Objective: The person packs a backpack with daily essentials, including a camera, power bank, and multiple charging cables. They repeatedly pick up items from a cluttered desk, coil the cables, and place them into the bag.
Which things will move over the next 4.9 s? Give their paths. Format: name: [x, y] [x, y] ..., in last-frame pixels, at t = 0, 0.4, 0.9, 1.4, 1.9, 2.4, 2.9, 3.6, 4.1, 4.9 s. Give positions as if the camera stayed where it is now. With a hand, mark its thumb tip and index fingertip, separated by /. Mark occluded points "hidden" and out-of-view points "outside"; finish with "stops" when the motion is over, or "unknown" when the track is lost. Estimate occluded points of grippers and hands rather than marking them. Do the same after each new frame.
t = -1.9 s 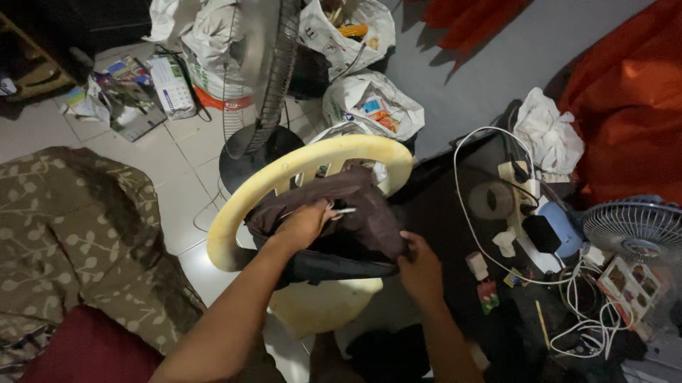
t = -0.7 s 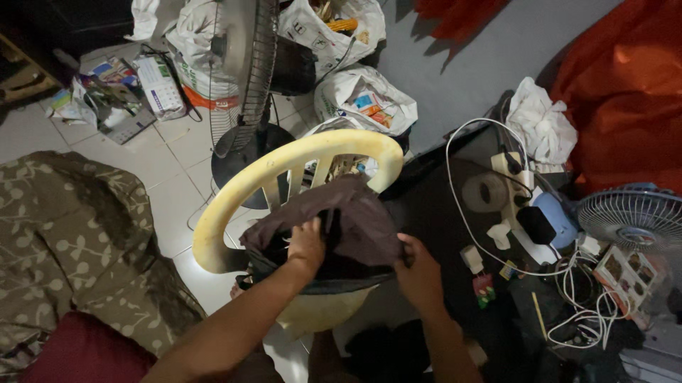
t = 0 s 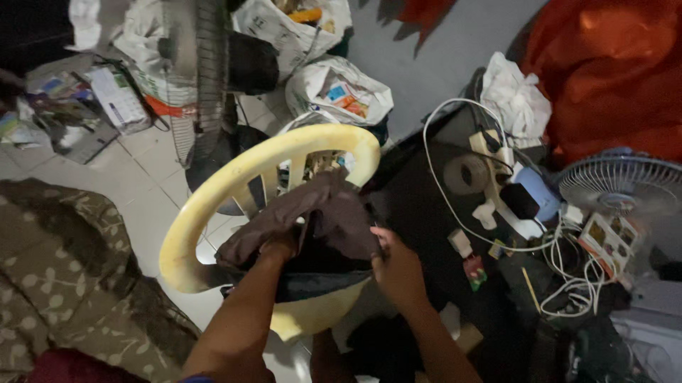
dark brown backpack: [307, 239] [292, 226] [286, 235] [286, 235] [286, 235] [286, 235] [286, 235] [304, 234] [307, 232] [306, 240]
white USB charger plug: [460, 243] [460, 243] [459, 241] [616, 333] outside outside [477, 222] hidden hidden hidden
left hand: [294, 235]/[286, 220] [332, 244]/[321, 242] [426, 305]/[422, 287] [658, 367]/outside outside outside [525, 261]/[525, 208] [289, 233]/[291, 233] [284, 217]/[284, 220] [299, 283]/[298, 261]
right hand: [373, 255]/[374, 227] [374, 245]/[378, 227] [456, 255]/[475, 241] [635, 343]/[613, 320] outside outside [522, 227]/[505, 206] [347, 264]/[370, 248] [352, 268]/[372, 247] [372, 303]/[385, 282]

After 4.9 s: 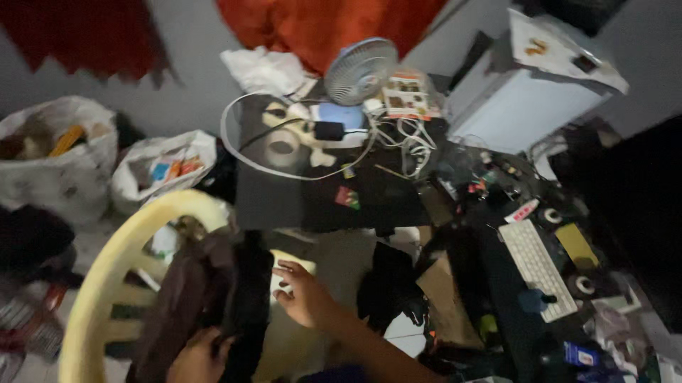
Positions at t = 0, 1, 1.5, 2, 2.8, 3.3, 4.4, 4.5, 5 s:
dark brown backpack: [208, 309] [172, 309] stops
white charging cable: [417, 151] [417, 151] [417, 151] [416, 152] [426, 135] [410, 165] [411, 150] [417, 145] [431, 134]
left hand: [230, 340]/[217, 328] [462, 262]/[448, 249] [421, 189]/[413, 187] [416, 153]/[406, 159] [419, 134]/[417, 131] [395, 173]/[404, 159] [397, 163]/[392, 164] [403, 157]/[398, 162] [412, 150]/[409, 139]
right hand: [279, 296]/[277, 274] [431, 254]/[425, 240] [445, 222]/[438, 215] [434, 209]/[427, 207] [432, 185]/[426, 179] [411, 168]/[406, 164] [425, 146]/[426, 147] [431, 136]/[433, 139] [455, 114]/[449, 109]

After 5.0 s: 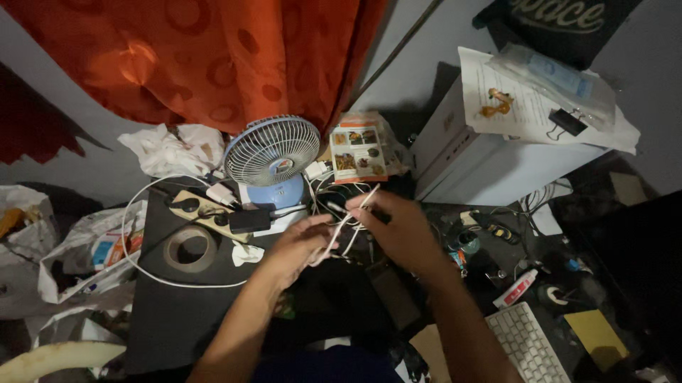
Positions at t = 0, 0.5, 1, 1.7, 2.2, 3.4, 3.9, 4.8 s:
white charging cable: [343, 228] [333, 240] [290, 267] [283, 263] [297, 267] [303, 248] [297, 241] [303, 245]
left hand: [329, 242]/[332, 221] [332, 214]/[356, 228] [289, 271]/[313, 231] [294, 271]/[303, 226] [304, 284]/[320, 261] [254, 199]/[288, 189] [251, 251]/[264, 231] [299, 230]/[330, 237]
right hand: [356, 215]/[351, 204] [349, 232]/[351, 226] [327, 258]/[320, 245] [343, 213]/[335, 214] [390, 194]/[380, 184] [347, 229]/[339, 202] [321, 229]/[308, 216] [332, 206]/[322, 194]

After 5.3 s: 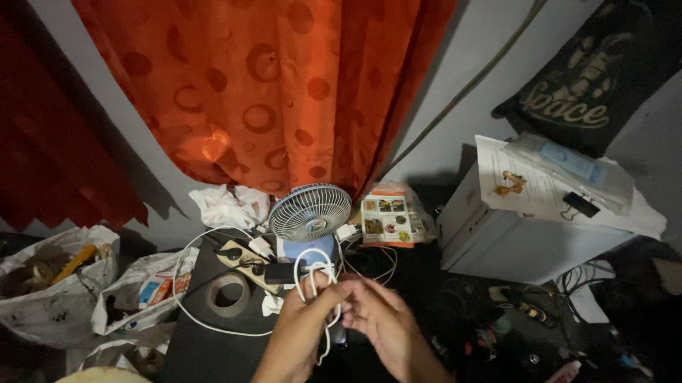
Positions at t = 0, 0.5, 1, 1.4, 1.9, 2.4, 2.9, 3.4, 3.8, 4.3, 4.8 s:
white charging cable: [317, 282] [303, 289] [302, 280] [216, 272] [204, 287] [311, 298] [314, 299] [303, 284] [321, 301] [282, 309] [248, 342]
left hand: [342, 284]/[338, 291] [324, 287]/[308, 277] [319, 269]/[330, 269] [246, 248]/[232, 248] [236, 267]/[234, 271] [344, 308]/[330, 282] [327, 288]/[344, 288] [325, 287]/[321, 278] [344, 287]/[336, 286] [308, 291]/[315, 295] [259, 328]/[282, 338]
right hand: [363, 288]/[342, 284] [347, 289]/[344, 276] [346, 296]/[365, 280] [347, 331]/[338, 313] [362, 337]/[352, 314] [352, 312]/[336, 282] [337, 319]/[350, 295] [372, 300]/[369, 305] [347, 304]/[348, 300] [327, 328]/[322, 305] [291, 351]/[281, 332]

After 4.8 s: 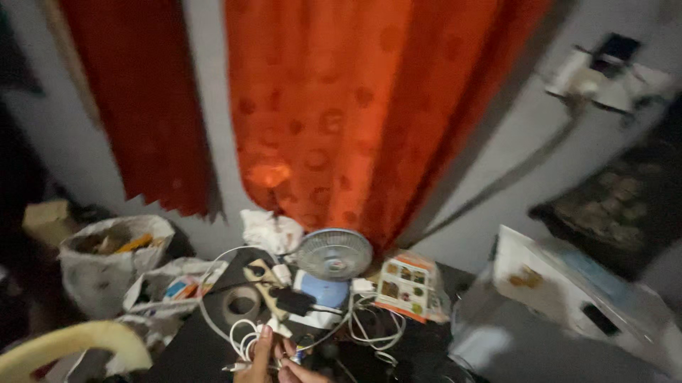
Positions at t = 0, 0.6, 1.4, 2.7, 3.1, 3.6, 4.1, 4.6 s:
white charging cable: [250, 342] outside outside hidden hidden hidden hidden hidden
white charging cable: [376, 324] [376, 324] [376, 324] [376, 324] [376, 324] [376, 324] [376, 324] [395, 330]
left hand: [266, 330]/[280, 350] outside outside outside outside outside outside outside
right hand: [282, 368]/[280, 347] outside outside outside outside outside [398, 353]/[411, 335] [409, 341]/[411, 337]

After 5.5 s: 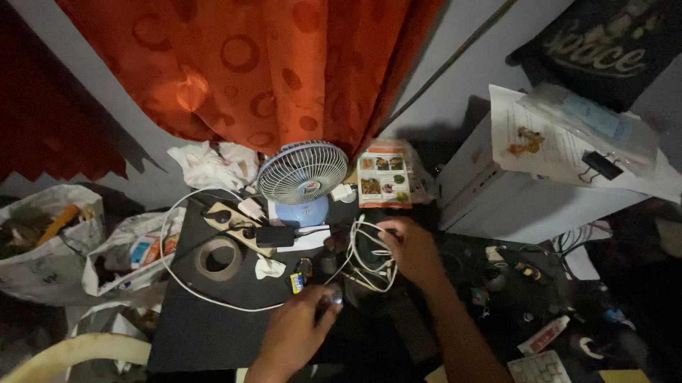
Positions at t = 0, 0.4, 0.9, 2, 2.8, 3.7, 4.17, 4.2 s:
white charging cable: [372, 255] [370, 277] [355, 227] [323, 271] [328, 279] [327, 305] [242, 235] [233, 232]
left hand: [335, 308]/[331, 292] [353, 264]/[343, 255] [275, 218]/[301, 226] [318, 271]/[323, 250] [300, 260]/[320, 241] [301, 302]/[302, 321] [203, 232]/[232, 252] [195, 228]/[226, 245]
right hand: [380, 234]/[383, 227] [366, 253]/[358, 239] [378, 224]/[369, 222] [347, 253]/[349, 217] [328, 273]/[333, 235] [329, 303]/[322, 281] [326, 287]/[321, 270] [327, 286]/[322, 269]

